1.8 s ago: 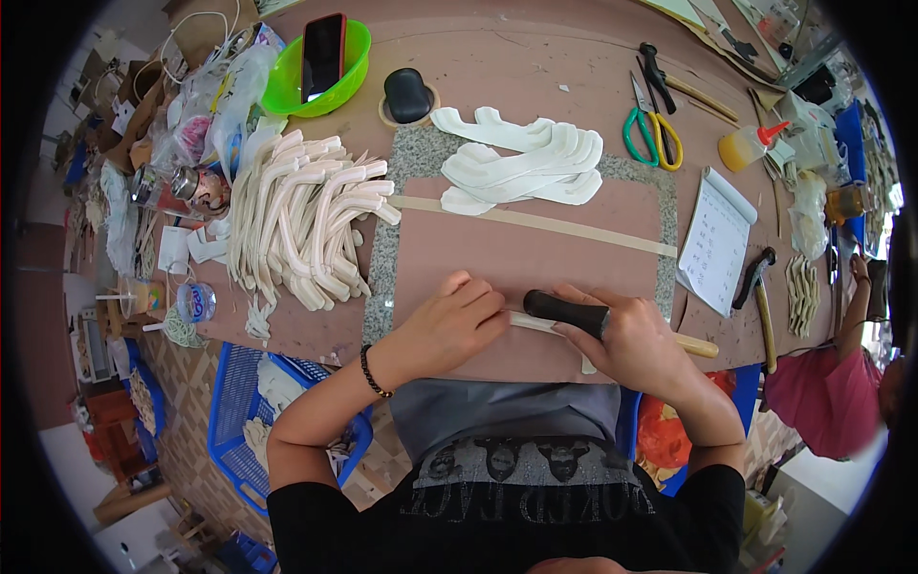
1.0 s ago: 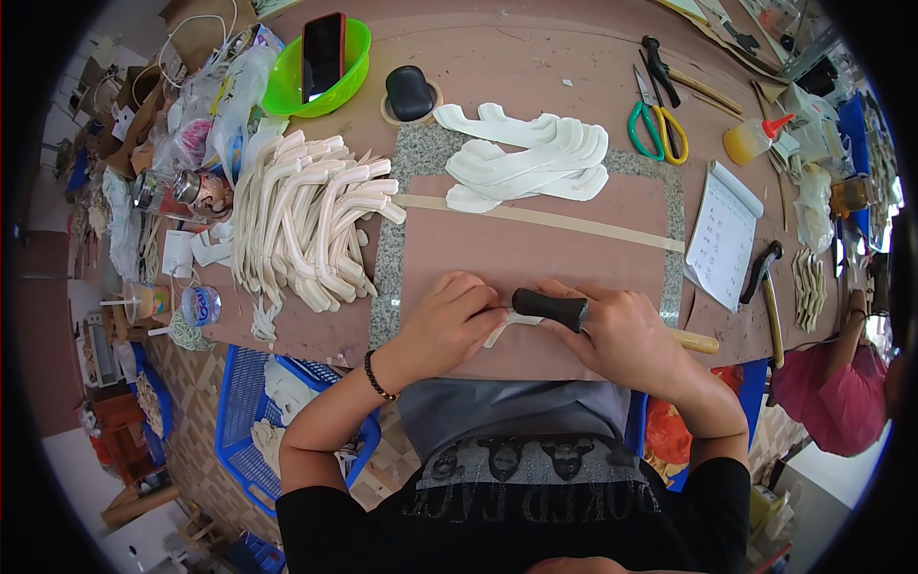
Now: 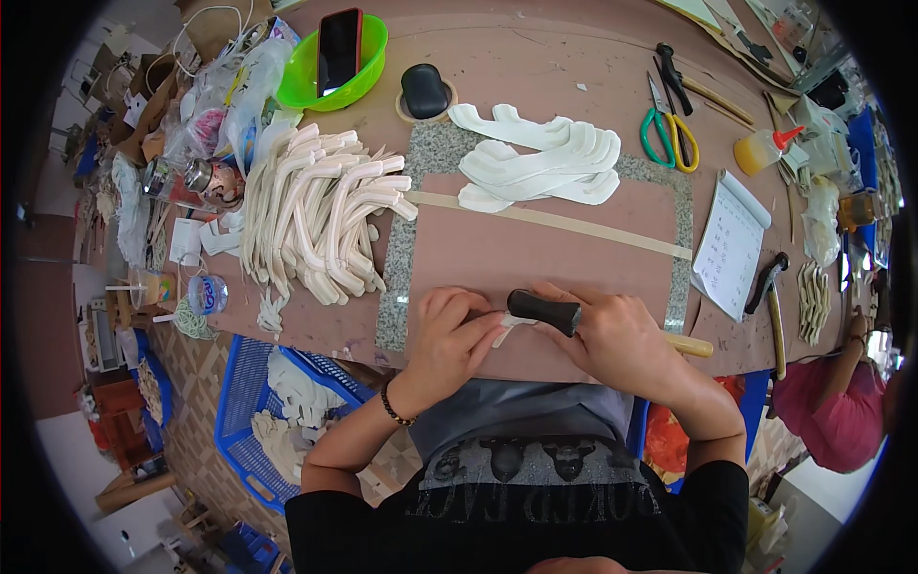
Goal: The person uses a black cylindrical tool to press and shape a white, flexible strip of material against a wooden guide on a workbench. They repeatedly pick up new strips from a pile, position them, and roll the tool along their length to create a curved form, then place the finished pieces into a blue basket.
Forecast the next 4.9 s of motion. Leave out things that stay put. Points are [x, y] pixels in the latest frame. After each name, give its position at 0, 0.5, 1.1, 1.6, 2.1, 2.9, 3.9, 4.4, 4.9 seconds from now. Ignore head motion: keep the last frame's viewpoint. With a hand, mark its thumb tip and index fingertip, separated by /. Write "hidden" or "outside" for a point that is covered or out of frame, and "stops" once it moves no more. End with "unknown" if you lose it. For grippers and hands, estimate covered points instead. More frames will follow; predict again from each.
black-headed hammer with wooden handle: [565, 314] [561, 317] [558, 313] [549, 322] [553, 308] [552, 324] [545, 339] [547, 343] [638, 277]
curved white strip: [515, 320] [510, 323] [512, 320] [504, 333] [509, 326] [503, 333] hidden hidden [560, 323]
left hand: [497, 330]/[497, 316] [496, 333]/[496, 316] [495, 338]/[499, 326] [490, 344]/[496, 324] [494, 349]/[497, 332] [496, 349]/[491, 338] [508, 363]/[498, 353] [510, 366]/[502, 354] [547, 323]/[538, 312]
right hand: [553, 328]/[540, 290] [546, 329]/[534, 290] [547, 325]/[531, 285] [542, 330]/[522, 292] [548, 324]/[521, 284] [550, 333]/[514, 294] [546, 344]/[505, 312] [540, 353]/[505, 310] [614, 292]/[620, 250]

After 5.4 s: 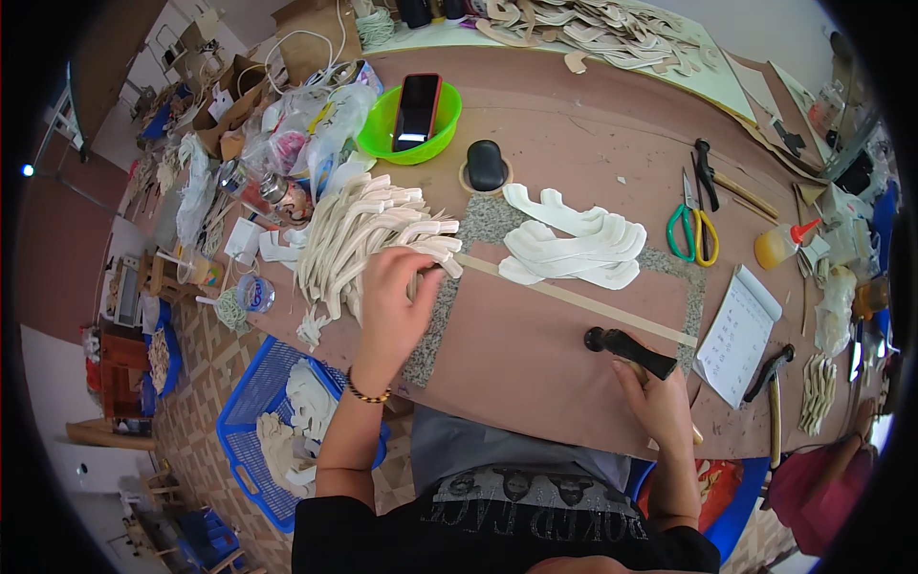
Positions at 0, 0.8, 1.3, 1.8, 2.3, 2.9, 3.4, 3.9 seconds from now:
black-headed hammer with wooden handle: [643, 357] [632, 370] [633, 367] [648, 371] [642, 382] [643, 363] [632, 390] [622, 401]
curved white strip: hidden [587, 236] [548, 321] [521, 331] [519, 352] [528, 359] [518, 362] [536, 372]
left hand: [440, 277]/[431, 261] [586, 248]/[581, 237] [549, 308]/[540, 298] [563, 365]/[573, 358] [576, 369]/[585, 354] [577, 384]/[586, 363] [563, 388]/[573, 372] [543, 390]/[556, 378]
right hand: [619, 368]/[627, 333] [608, 374]/[620, 338] [606, 370]/[620, 336] [628, 376]/[638, 343] [623, 390]/[631, 356] [623, 376]/[630, 336] [623, 392]/[623, 341] [615, 409]/[611, 353]

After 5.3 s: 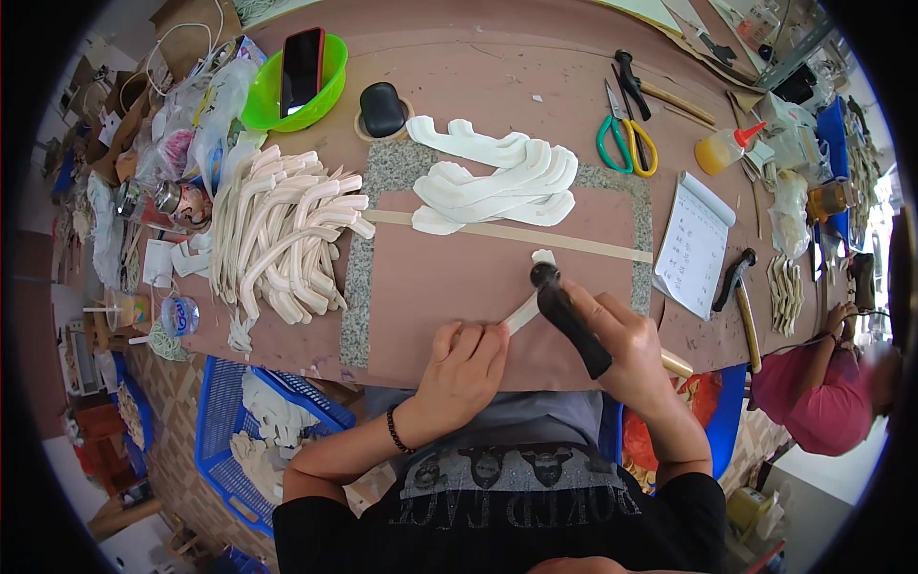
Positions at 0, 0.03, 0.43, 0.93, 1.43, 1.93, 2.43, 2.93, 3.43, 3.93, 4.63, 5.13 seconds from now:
black-headed hammer with wooden handle: [578, 329] [576, 339] [573, 323] [581, 346] [557, 351] [558, 345] [544, 353] [553, 342] [540, 314] [604, 338] [599, 304] [582, 314]
curved white strip: [519, 317] [516, 320] [503, 331] [542, 285] [539, 280] [536, 286] [533, 296] [531, 285] [532, 282] [508, 290] [460, 339] [463, 339]
left hand: [492, 361]/[500, 328] [492, 361]/[498, 329] [474, 368]/[482, 341] [497, 353]/[505, 337] [480, 368]/[493, 344] [465, 369]/[482, 347] [468, 361]/[474, 348] [478, 377]/[487, 360] [478, 376]/[480, 354] [509, 308]/[528, 290] [504, 313]/[515, 301] [498, 314]/[508, 303]
right hand: [560, 343]/[554, 294] [558, 347]/[550, 298] [566, 345]/[546, 292] [570, 347]/[554, 299] [570, 360]/[547, 307] [560, 356]/[537, 306] [554, 365]/[515, 316] [531, 360]/[513, 308] [519, 337]/[512, 292] [574, 353]/[577, 313] [586, 321]/[581, 280] [580, 326]/[565, 282]

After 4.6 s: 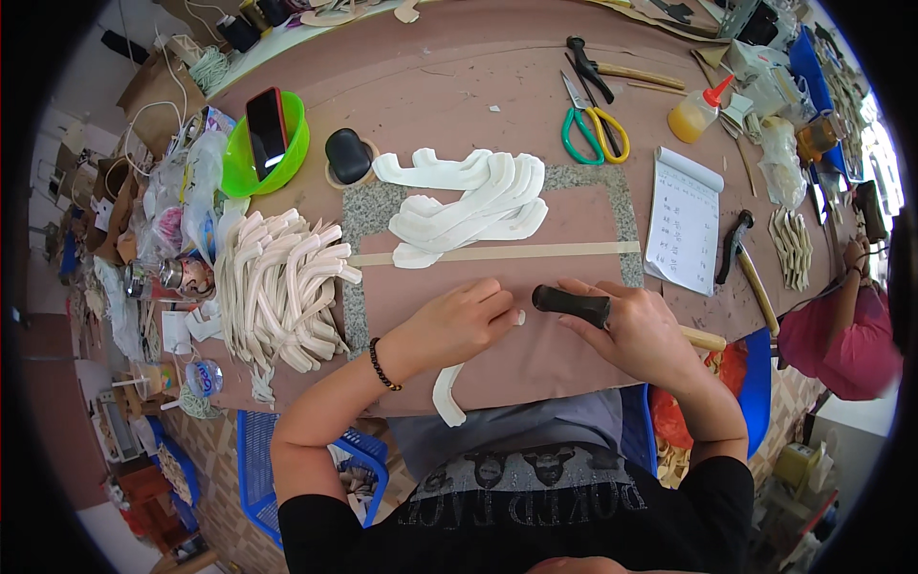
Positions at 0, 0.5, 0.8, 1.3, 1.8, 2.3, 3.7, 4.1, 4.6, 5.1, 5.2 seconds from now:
black-headed hammer with wooden handle: [588, 307] [572, 320] [565, 304] [552, 310] [541, 307] [532, 306] [525, 313] [556, 305] [538, 331] [517, 336] [519, 348]
curved white strip: [460, 362] [464, 362] [463, 364] [478, 344] [475, 344] [484, 329] [484, 326] [499, 317] [491, 325] [479, 338] [473, 347]
left hand: [499, 329]/[508, 316] [494, 332]/[501, 319] [489, 332]/[498, 319] [483, 332]/[490, 321] [480, 335]/[484, 321] [478, 333]/[480, 321] [475, 351]/[479, 333] [479, 344]/[493, 321] [479, 366]/[484, 331] [472, 381]/[470, 345] [470, 385]/[466, 350]
right hand: [577, 326]/[566, 286] [572, 332]/[549, 292] [552, 325]/[540, 284] [548, 323]/[527, 283] [533, 321]/[518, 285] [522, 321]/[509, 285] [512, 327]/[496, 288] [541, 316]/[525, 272] [539, 330]/[513, 287] [519, 342]/[493, 302] [515, 350]/[489, 312]

